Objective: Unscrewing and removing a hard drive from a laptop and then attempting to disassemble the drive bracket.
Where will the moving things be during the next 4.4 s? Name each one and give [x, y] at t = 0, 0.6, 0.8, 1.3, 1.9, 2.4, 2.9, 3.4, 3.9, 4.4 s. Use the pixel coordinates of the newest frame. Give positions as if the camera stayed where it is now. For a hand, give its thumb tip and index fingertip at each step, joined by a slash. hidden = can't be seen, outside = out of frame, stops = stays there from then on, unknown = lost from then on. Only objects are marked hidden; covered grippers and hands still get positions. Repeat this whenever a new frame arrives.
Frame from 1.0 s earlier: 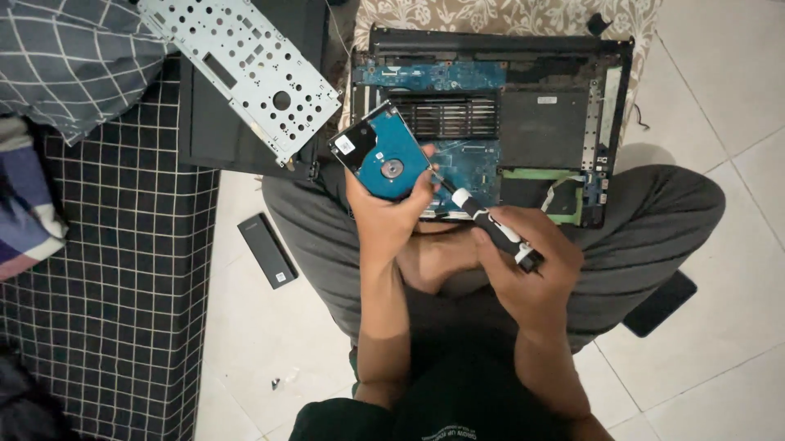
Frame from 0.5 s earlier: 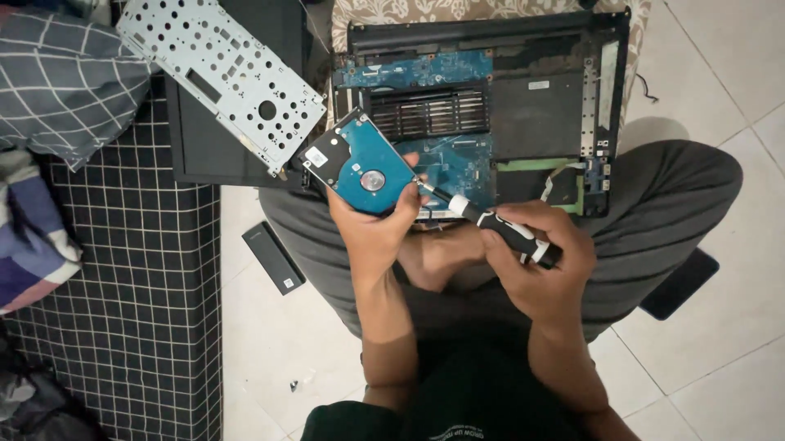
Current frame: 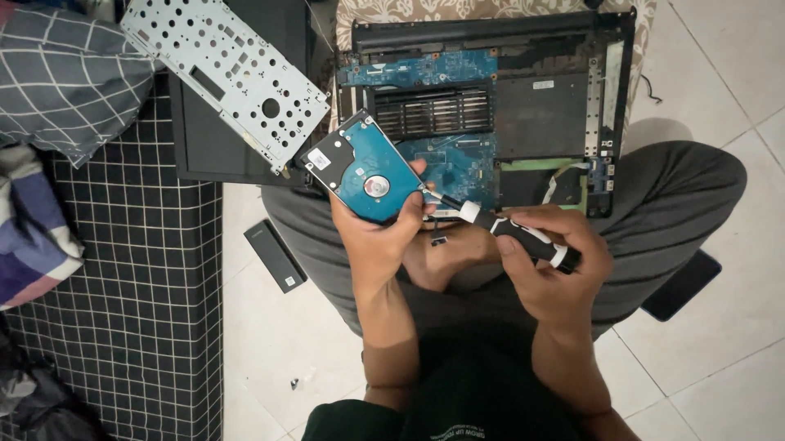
blue laptop hard drive with bracket: [362, 168] [363, 172] [364, 174] [365, 175] [368, 180] [368, 182] [372, 182] [378, 210] [369, 236] [369, 185]
black and white screwdriver: [505, 229] [506, 234] [507, 237] [509, 241] [507, 242] [511, 248] [504, 251] [506, 254] [514, 269] [514, 229]
left hand: [427, 197]/[383, 170] [433, 201]/[390, 171] [432, 202]/[391, 172] [431, 203]/[385, 165] [429, 202]/[378, 161] [432, 204]/[378, 158] [429, 199]/[382, 162] [440, 201]/[373, 172] [434, 210]/[401, 198] [425, 196]/[405, 163]
right hand: [506, 230]/[524, 219] [501, 238]/[523, 225] [501, 241]/[521, 227] [500, 244]/[520, 230] [497, 246]/[518, 235] [499, 250]/[519, 238] [490, 252]/[512, 241] [498, 264]/[526, 248] [510, 276]/[532, 262] [513, 240]/[533, 223]

